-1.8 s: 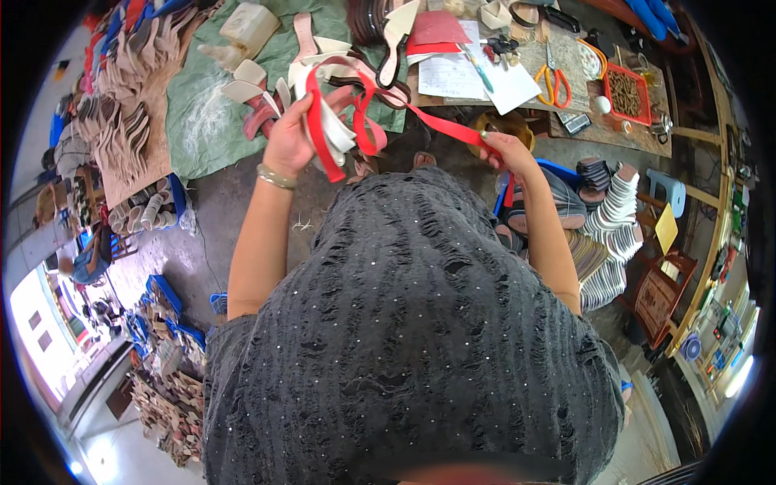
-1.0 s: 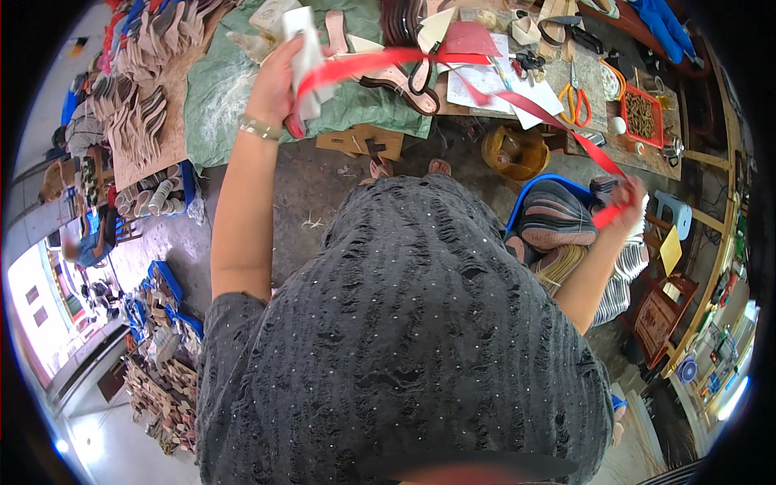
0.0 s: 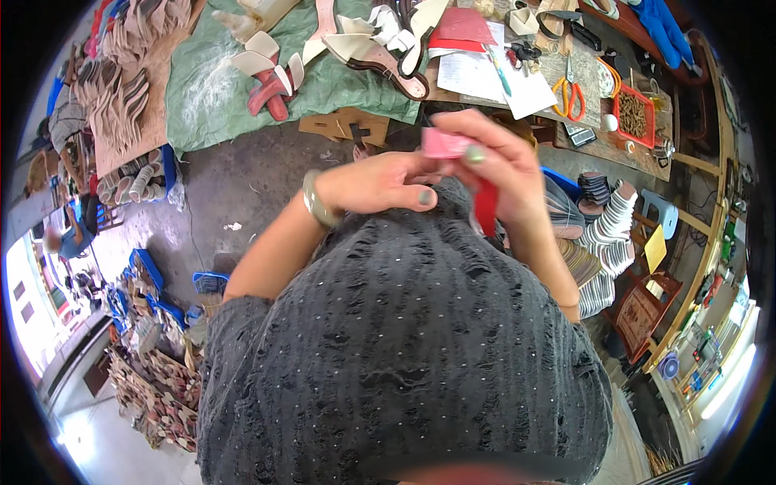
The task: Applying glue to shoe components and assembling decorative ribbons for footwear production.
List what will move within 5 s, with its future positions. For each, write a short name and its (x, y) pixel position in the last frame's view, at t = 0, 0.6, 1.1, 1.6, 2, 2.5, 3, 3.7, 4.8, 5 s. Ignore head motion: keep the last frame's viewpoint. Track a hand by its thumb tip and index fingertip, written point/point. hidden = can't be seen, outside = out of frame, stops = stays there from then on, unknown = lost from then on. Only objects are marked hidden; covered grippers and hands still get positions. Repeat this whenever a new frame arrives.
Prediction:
red ribbon strip: (467, 164) (373, 190) (318, 213) (310, 216) (287, 241) (313, 235) (377, 232) (365, 227) (267, 221) (281, 212)
clear plastic backing strip: hidden (352, 176) (364, 183) (524, 177) (547, 209) (560, 221) (574, 236) (428, 224) (500, 173) (466, 174)
left hand: (430, 197)/(449, 168) (322, 155)/(342, 126) (310, 215)/(324, 213) (201, 252)/(206, 257) (163, 266)/(168, 277) (197, 284)/(191, 275) (364, 252)/(381, 252) (348, 236)/(359, 225) (270, 243)/(276, 228) (274, 231)/(280, 212)
right hand: (469, 152)/(442, 124) (373, 189)/(368, 167) (392, 177)/(394, 204) (681, 201)/(674, 182) (735, 270)/(734, 244) unknown

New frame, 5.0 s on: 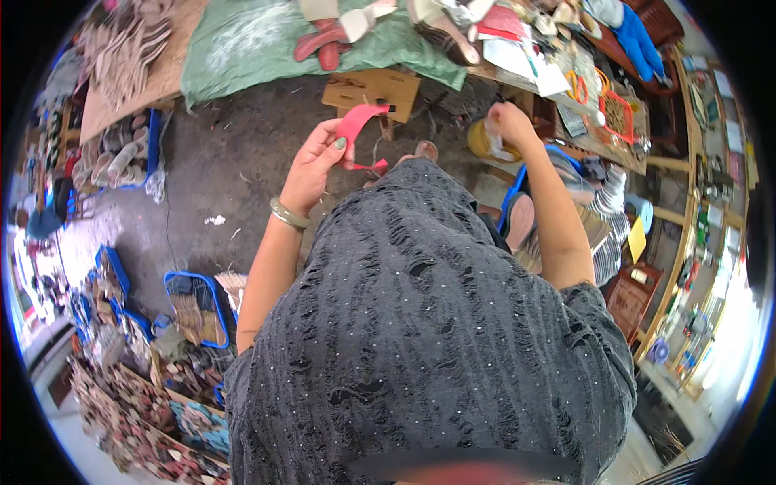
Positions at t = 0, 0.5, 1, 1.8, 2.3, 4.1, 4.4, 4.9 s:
red ribbon strip: (356, 121) (376, 127) (402, 123) (415, 93) (430, 75) (329, 100) (327, 37) (331, 49)
clear plastic backing strip: (496, 143) (483, 157) hidden hidden hidden hidden hidden hidden
left hand: (343, 141)/(351, 125) (368, 135)/(375, 124) (368, 138)/(368, 144) (409, 105)/(406, 100) (344, 103)/(351, 100) (226, 77)/(236, 67) (340, 54)/(336, 36) (359, 71)/(346, 42)
right hand: (496, 130)/(492, 117) (502, 134)/(497, 115) (458, 113)/(439, 94) (433, 106)/(418, 84) (510, 60)/(497, 72) (474, 123)/(475, 127) (365, 65)/(360, 59) (347, 48)/(348, 40)

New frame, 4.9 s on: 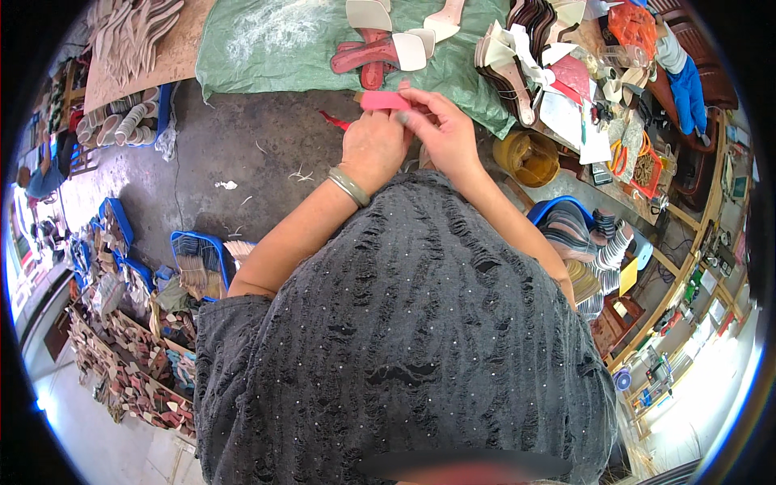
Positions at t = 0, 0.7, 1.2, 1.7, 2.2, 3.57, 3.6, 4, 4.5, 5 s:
red ribbon strip: (383, 101) (439, 132) (440, 134) (432, 132) (432, 139) (461, 149) (463, 149) (451, 153) (458, 133) (452, 130)
red insole with cream toe: (382, 52) (382, 52) (390, 57) (298, 60) (399, 86) (472, 96) (470, 97) (457, 105) (451, 82) (454, 79)
red insole with cream toe: (373, 35) (373, 35) (373, 35) (373, 35) (373, 35) (371, 41) (372, 41) (367, 34) (341, 39) (331, 77)
left hand: (410, 132)/(401, 89) (406, 120)/(398, 88) (369, 72)/(366, 48) (324, 79)/(308, 80) (393, 119)/(380, 100) (384, 77)/(355, 60) (385, 77)/(355, 59) (376, 64)/(362, 53) (354, 70)/(346, 56) (345, 92)/(342, 72)
right hand: (404, 117)/(405, 96) (460, 86)/(447, 89) (457, 121)/(448, 113) (449, 119)/(441, 112) (447, 126)/(439, 121) (469, 158)/(466, 152) (468, 160)/(465, 154) (461, 157)/(458, 155) (455, 128)/(451, 126) (458, 117)/(454, 115)

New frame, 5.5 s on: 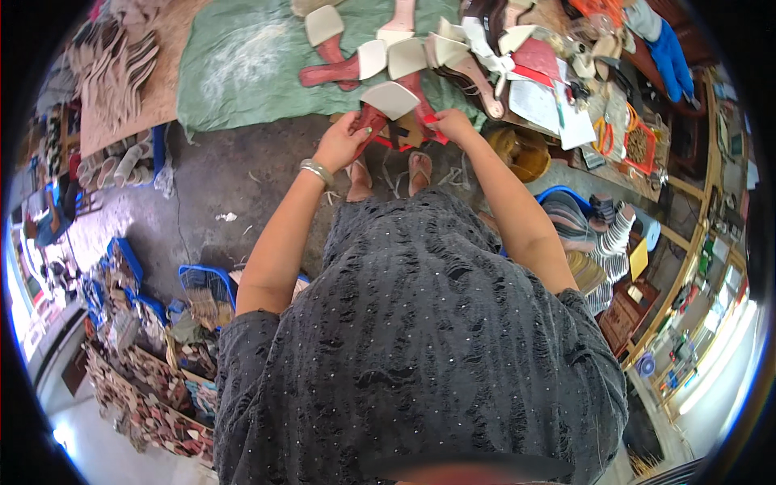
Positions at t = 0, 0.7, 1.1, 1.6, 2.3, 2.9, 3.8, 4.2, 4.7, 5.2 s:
red ribbon strip: (427, 139) (447, 153) (470, 177) (497, 195) (438, 154) (418, 142) (497, 214) (543, 151) (569, 170) (553, 198)
red insole with cream toe: (376, 115) (447, 85) (526, 94) (524, 75) stops
red insole with cream toe: (348, 69) (348, 69) (348, 69) (348, 69) (349, 69) (347, 72) (346, 69) (472, 120) (542, 159) (524, 195)
left hand: (367, 132)/(364, 119) (435, 102)/(426, 73) (518, 108)/(507, 80) (522, 97)/(515, 79) (344, 80)/(340, 59) (338, 88)/(342, 77) (287, 52)/(373, 46) (422, 83)/(488, 101) (512, 122)/(549, 131) (479, 152)/(541, 161)
right hand: (428, 127)/(432, 125) (472, 156)/(470, 150) (499, 195)/(496, 187) (522, 220)/(519, 212) (456, 171)/(452, 169) (429, 146)/(423, 142) (565, 204)/(543, 197) (559, 109)/(544, 94) (588, 137)/(568, 122) (570, 164)/(554, 148)

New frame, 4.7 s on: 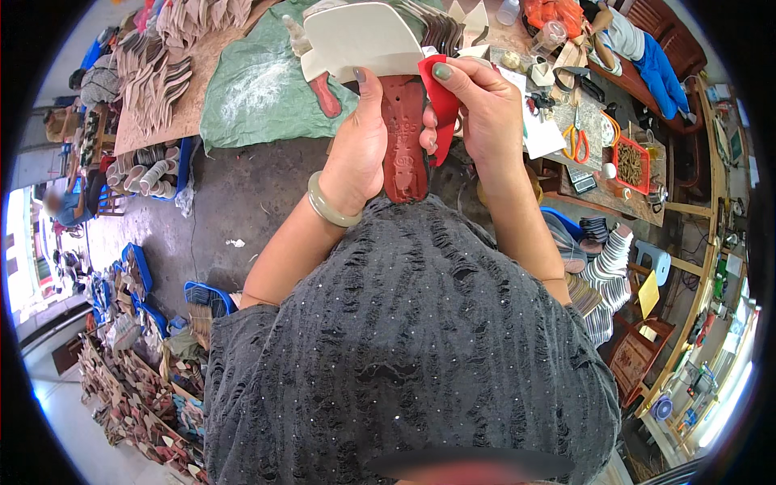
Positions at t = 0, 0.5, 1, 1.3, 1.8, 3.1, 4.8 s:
red ribbon strip: (444, 107) (407, 116) (277, 183) (224, 182) (181, 188) (218, 141) (202, 172)
red insole with cream toe: (394, 91) (355, 102) (232, 150) (177, 171) (136, 174) (153, 184) (163, 179)
left hand: (360, 70)/(423, 83) (315, 81)/(396, 94) (208, 140)/(264, 94) (141, 197)/(207, 112) (105, 187)/(147, 107) (117, 183)/(158, 127) (130, 176)/(184, 121)
right hand: (442, 69)/(430, 68) (400, 78)/(393, 75) (259, 133)/(251, 121) (215, 145)/(204, 133) (140, 146)/(139, 138) (222, 124)/(222, 127) (219, 182)/(222, 170)

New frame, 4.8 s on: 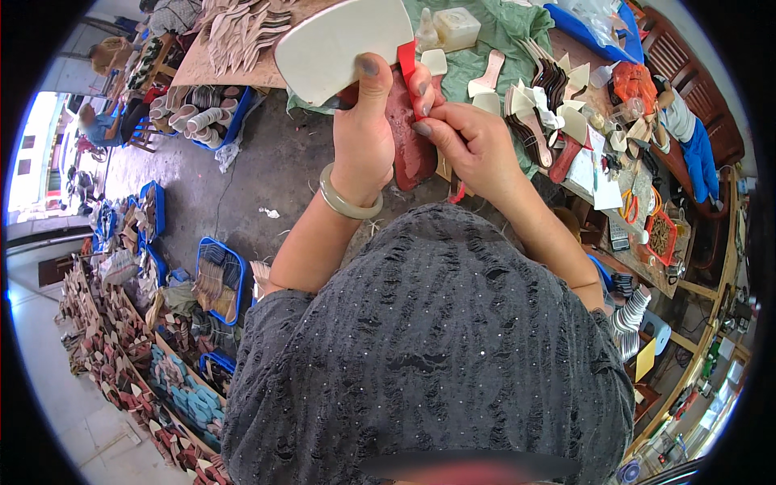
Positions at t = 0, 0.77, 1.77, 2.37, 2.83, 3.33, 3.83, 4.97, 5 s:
red ribbon strip: (418, 107) (424, 146) (400, 129) (396, 150) (452, 104) (481, 86) (463, 62) (421, 30) (421, 31)
red insole with cream toe: (388, 87) (399, 98) (311, 104) (287, 116) (392, 77) (400, 125) (415, 126) (422, 119) (422, 120)
left hand: (351, 57)/(419, 49) (392, 59)/(439, 65) (334, 84)/(358, 81) (300, 99)/(329, 76) (410, 150)/(412, 133) (447, 130)/(447, 128) (457, 96)/(462, 87) (412, 49)/(439, 50) (418, 54)/(442, 56)
right hand: (420, 126)/(419, 118) (417, 90)/(421, 90) (427, 131)/(419, 122) (420, 162)/(413, 152) (465, 125)/(472, 120) (487, 62)/(472, 50) (491, 50)/(495, 36) (431, 102)/(429, 90) (430, 102)/(428, 90)

